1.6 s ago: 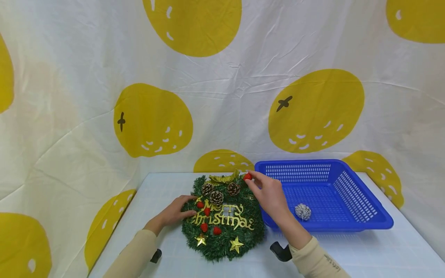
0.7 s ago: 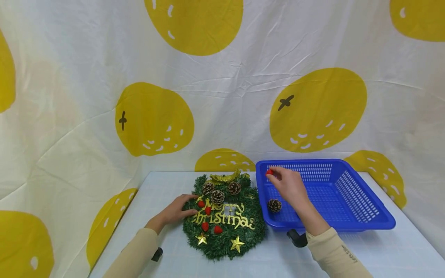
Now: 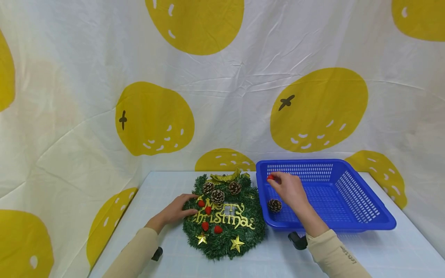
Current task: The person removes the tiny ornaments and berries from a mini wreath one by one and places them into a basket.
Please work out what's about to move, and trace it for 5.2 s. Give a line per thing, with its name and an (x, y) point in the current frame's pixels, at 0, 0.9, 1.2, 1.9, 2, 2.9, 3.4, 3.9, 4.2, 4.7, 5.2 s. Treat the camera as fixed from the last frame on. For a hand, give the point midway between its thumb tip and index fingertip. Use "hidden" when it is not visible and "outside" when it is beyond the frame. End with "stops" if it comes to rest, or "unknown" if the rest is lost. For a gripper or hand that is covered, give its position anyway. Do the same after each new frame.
small red berry: (270, 178) (270, 186) (268, 189) hidden hidden (288, 197) stops
right hand: (269, 179) (268, 189) (267, 192) (266, 190) (266, 189) (254, 190) (244, 196) (232, 206) (226, 214) (219, 225) (217, 230)

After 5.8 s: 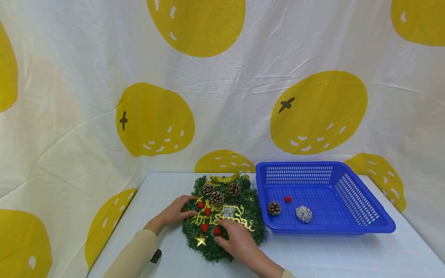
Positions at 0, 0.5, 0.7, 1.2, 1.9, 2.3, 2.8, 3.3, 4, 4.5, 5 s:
small red berry: (217, 231) (217, 231) (217, 231) (217, 231) (216, 230) (216, 230) (221, 220) (227, 201) (244, 178) (264, 166) (274, 169)
right hand: (214, 234) (215, 235) (215, 235) (215, 237) (214, 235) (213, 234) (217, 225) (223, 203) (241, 179) (263, 166) (273, 168)

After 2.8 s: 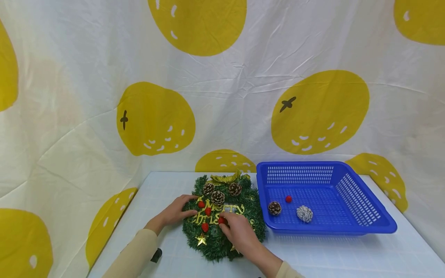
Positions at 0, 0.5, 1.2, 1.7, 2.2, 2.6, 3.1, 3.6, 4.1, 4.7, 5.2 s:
small red berry: (221, 220) (227, 201) (244, 178) (265, 166) (275, 169) (277, 166) (279, 163) (280, 164) (278, 167) (273, 173) (272, 173)
right hand: (217, 224) (223, 203) (242, 178) (263, 166) (274, 168) (277, 165) (279, 162) (281, 163) (277, 167) (271, 176) (270, 175)

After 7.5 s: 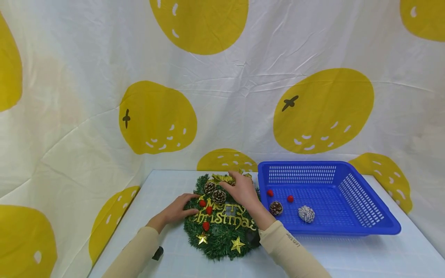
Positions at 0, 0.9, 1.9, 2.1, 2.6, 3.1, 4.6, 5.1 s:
brown pine cone: (219, 197) (219, 197) (219, 196) (219, 196) (219, 195) (221, 193) (230, 173) (242, 165)
right hand: (223, 178) (219, 191) (216, 197) (216, 197) (216, 196) (217, 193) (226, 171) (239, 162)

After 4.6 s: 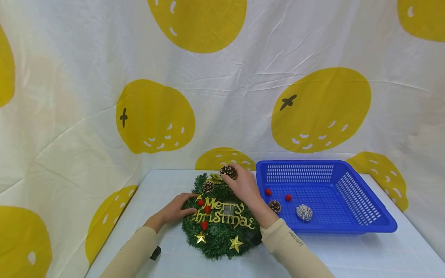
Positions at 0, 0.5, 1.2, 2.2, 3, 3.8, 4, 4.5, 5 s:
brown pine cone: (228, 172) (240, 164) (257, 159) (277, 161) (279, 159) (275, 178) (274, 179) (274, 187) (274, 187)
right hand: (224, 170) (237, 161) (254, 156) (276, 158) (277, 157) (274, 177) (273, 178) (273, 178) (267, 168)

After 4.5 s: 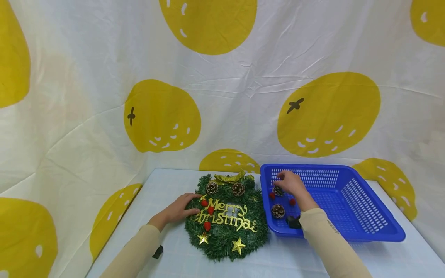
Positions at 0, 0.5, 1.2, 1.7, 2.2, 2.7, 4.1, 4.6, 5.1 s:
right hand: (277, 181) (272, 170) (261, 168) (252, 167) (244, 170) (239, 174) (234, 187) stops

